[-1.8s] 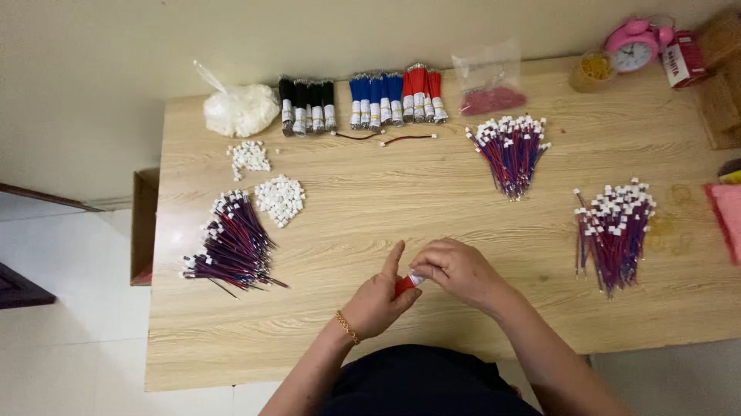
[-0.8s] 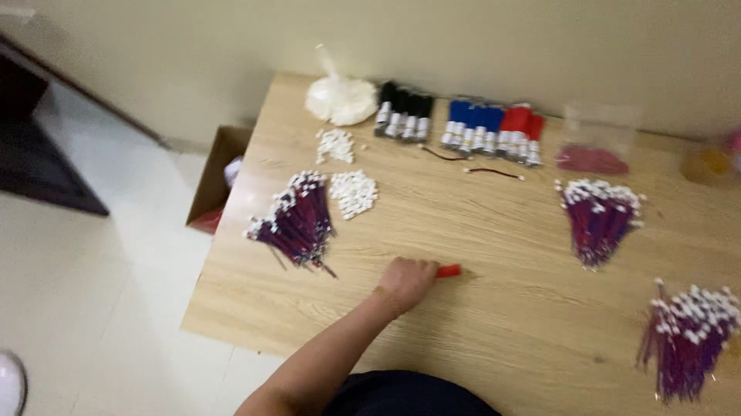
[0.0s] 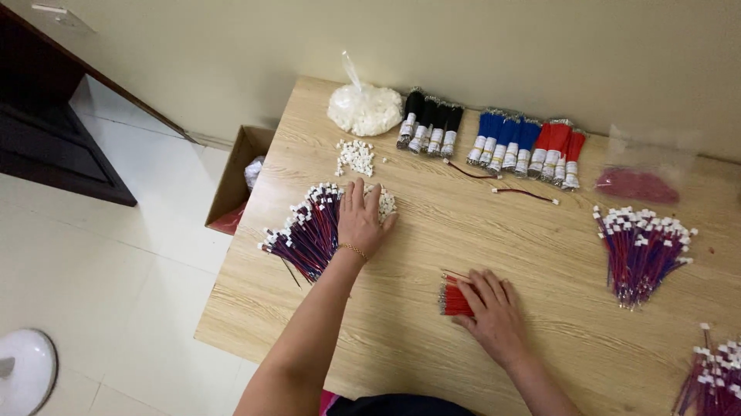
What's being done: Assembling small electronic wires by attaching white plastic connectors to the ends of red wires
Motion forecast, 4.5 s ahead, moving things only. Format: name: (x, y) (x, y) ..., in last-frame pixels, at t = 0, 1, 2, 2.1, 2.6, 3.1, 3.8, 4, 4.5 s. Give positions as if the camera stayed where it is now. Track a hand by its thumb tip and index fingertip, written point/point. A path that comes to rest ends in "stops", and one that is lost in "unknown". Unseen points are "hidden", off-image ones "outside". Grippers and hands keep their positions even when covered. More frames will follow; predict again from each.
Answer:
bundle of red wires: (465, 297) (494, 287) (480, 336) stops
pile of white connectors: (376, 205) (407, 247) (407, 244) (405, 250) (396, 267) stops
single red wire: hidden hidden hidden hidden hidden (485, 314) (511, 318) (513, 326) (511, 354)
white plastic connector: hidden hidden (411, 196) (411, 196) (411, 196) (435, 231) (484, 303) (493, 312) (490, 335)
left hand: (397, 211)/(377, 185) (396, 215)/(370, 191) (428, 257)/(431, 237) (423, 266)/(425, 247) (422, 224)/(421, 208) (410, 203)/(406, 199) (479, 303)/(484, 298) (487, 312)/(488, 305) (481, 325)/(485, 324)
right hand: (454, 318)/(461, 282) (480, 299)/(492, 273) (473, 300)/(484, 276) (472, 306)/(480, 283) (472, 323)/(479, 306) (479, 314)/(486, 318) (504, 314)/(500, 311) (503, 319)/(500, 318) (497, 341)/(496, 336)

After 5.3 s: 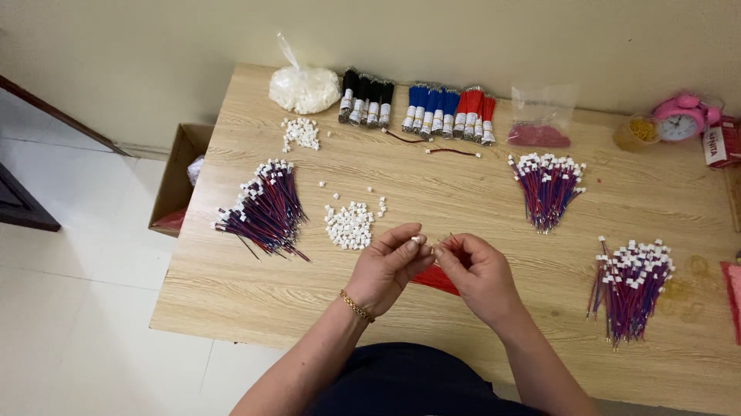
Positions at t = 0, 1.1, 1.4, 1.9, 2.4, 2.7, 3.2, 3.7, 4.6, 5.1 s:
single red wire: (447, 244) (442, 256) (441, 242) (443, 223) stops
white plastic connector: (417, 239) (424, 251) (420, 238) (419, 223) stops
left hand: (416, 244)/(419, 230) (420, 254)/(424, 244) (401, 236)/(403, 225) (370, 197)/(370, 195) (412, 214)/(411, 200) (434, 228)/(433, 219) (438, 233)/(438, 229) (434, 232)/(436, 230) (429, 229)/(434, 220) (429, 227)/(433, 220)
right hand: (436, 252)/(438, 252) (430, 255)/(437, 258) (430, 241)/(431, 240) (452, 212)/(447, 210) (448, 222)/(446, 225) (443, 230)/(440, 231) (447, 240)/(443, 239) (446, 239)/(446, 237) (449, 233)/(453, 236) (448, 231)/(453, 231)

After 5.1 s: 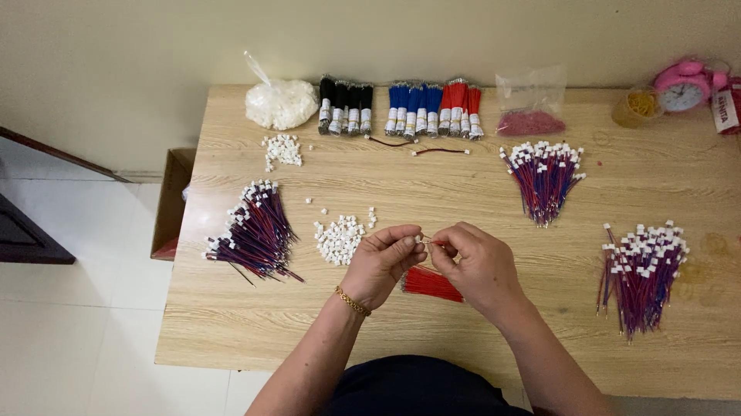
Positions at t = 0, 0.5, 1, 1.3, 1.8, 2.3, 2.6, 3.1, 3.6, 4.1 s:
single red wire: hidden hidden hidden hidden (463, 228) (460, 230) (461, 230) (457, 233) (432, 225) (435, 231)
white plastic connector: hidden hidden hidden hidden hidden (342, 162) (339, 163) (336, 165) (394, 203) (419, 228)
left hand: (414, 240)/(418, 231) (418, 249)/(420, 241) (378, 220)/(370, 203) (378, 216)/(368, 209) (342, 186)/(351, 190) (342, 168)/(341, 162) (339, 168)/(337, 158) (337, 170)/(334, 163) (394, 210)/(390, 198) (417, 233)/(418, 225)
right hand: (430, 247)/(435, 246) (421, 252)/(423, 250) (438, 228)/(436, 225) (447, 230)/(444, 225) (460, 235)/(462, 231) (456, 238)/(456, 237) (457, 238)/(460, 234) (455, 240)/(457, 240) (422, 227)/(424, 222) (430, 237)/(430, 235)

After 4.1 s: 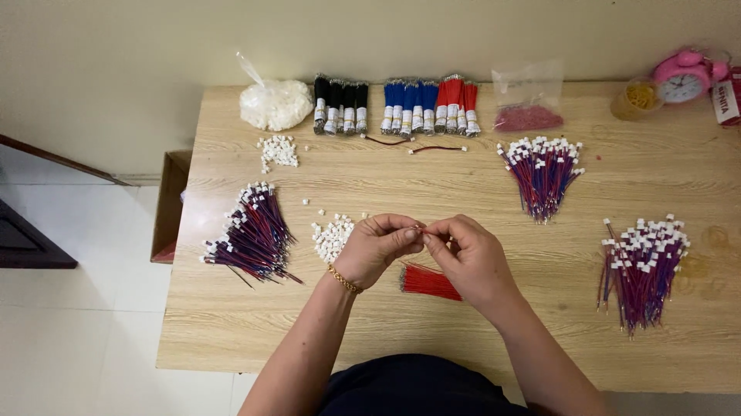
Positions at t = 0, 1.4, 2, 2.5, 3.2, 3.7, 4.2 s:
single red wire: (433, 232) (440, 236) (446, 238) (444, 236) (429, 244) (433, 248) (434, 250)
left hand: (415, 234)/(415, 225) (410, 233)/(411, 224) (340, 201)/(340, 193) (309, 200)/(303, 196) (404, 239)/(410, 229) (407, 247)/(415, 237) (411, 246)/(418, 238)
right hand: (428, 239)/(428, 236) (431, 240)/(437, 243) (436, 244)/(441, 244) (437, 241)/(435, 241) (426, 251)/(428, 251) (432, 259)/(437, 261) (431, 261)/(436, 261)

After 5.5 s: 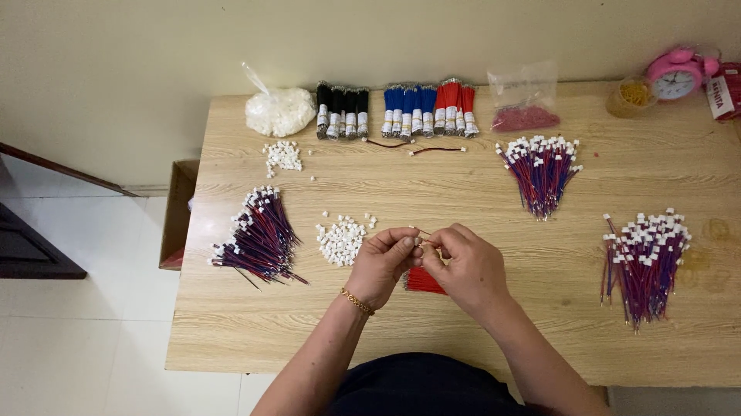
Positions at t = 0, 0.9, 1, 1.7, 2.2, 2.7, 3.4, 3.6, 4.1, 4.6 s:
single red wire: hidden hidden hidden (438, 235) (435, 242) (431, 245) stops
left hand: (412, 240)/(417, 233) (367, 222)/(363, 211) (369, 222)/(366, 214) (368, 221)/(367, 218) (403, 231)/(400, 223) (408, 242)/(410, 230) (409, 244)/(417, 234) (409, 244)/(417, 234) stops
right hand: (428, 247)/(432, 252) (431, 237)/(427, 232) (435, 236)/(429, 230) (435, 240)/(431, 237) (431, 246)/(429, 243) (428, 250)/(431, 250) (429, 249)/(433, 252) (429, 251)/(433, 251) (424, 248)/(429, 251) (425, 244)/(429, 246)

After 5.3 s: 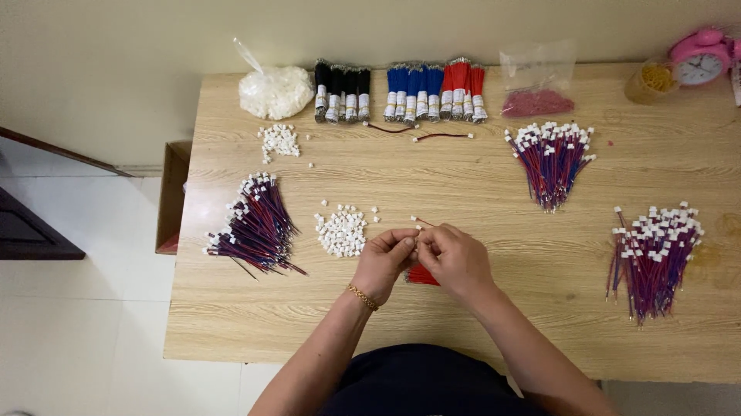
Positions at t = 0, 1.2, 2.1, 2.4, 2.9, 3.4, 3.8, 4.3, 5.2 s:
bundle of red wires: (427, 275) (425, 274) (437, 277) (442, 285) (430, 303) (430, 296) stops
single red wire: (421, 242) (441, 238) hidden hidden hidden hidden hidden hidden hidden
small bunch of red wires: hidden hidden (439, 247) (445, 235) (436, 225) (427, 215) (419, 207) (420, 223) (418, 244)
white plastic connector: hidden hidden hidden hidden hidden hidden hidden (405, 230) (391, 247)
left hand: (411, 240)/(417, 233) (410, 287)/(413, 272) (420, 277)/(427, 267) (424, 285)/(424, 279) (426, 269)/(419, 242) (386, 227)/(370, 203) (376, 213)/(372, 216) (403, 237)/(404, 228) (389, 250)/(394, 237)
right hand: (417, 244)/(423, 243) (426, 272)/(435, 265) (443, 256)/(443, 248) (443, 243)/(442, 240) (414, 281)/(413, 282) (422, 242)/(422, 240) (412, 216)/(413, 210) (412, 227)/(409, 228) (403, 250)/(400, 250)

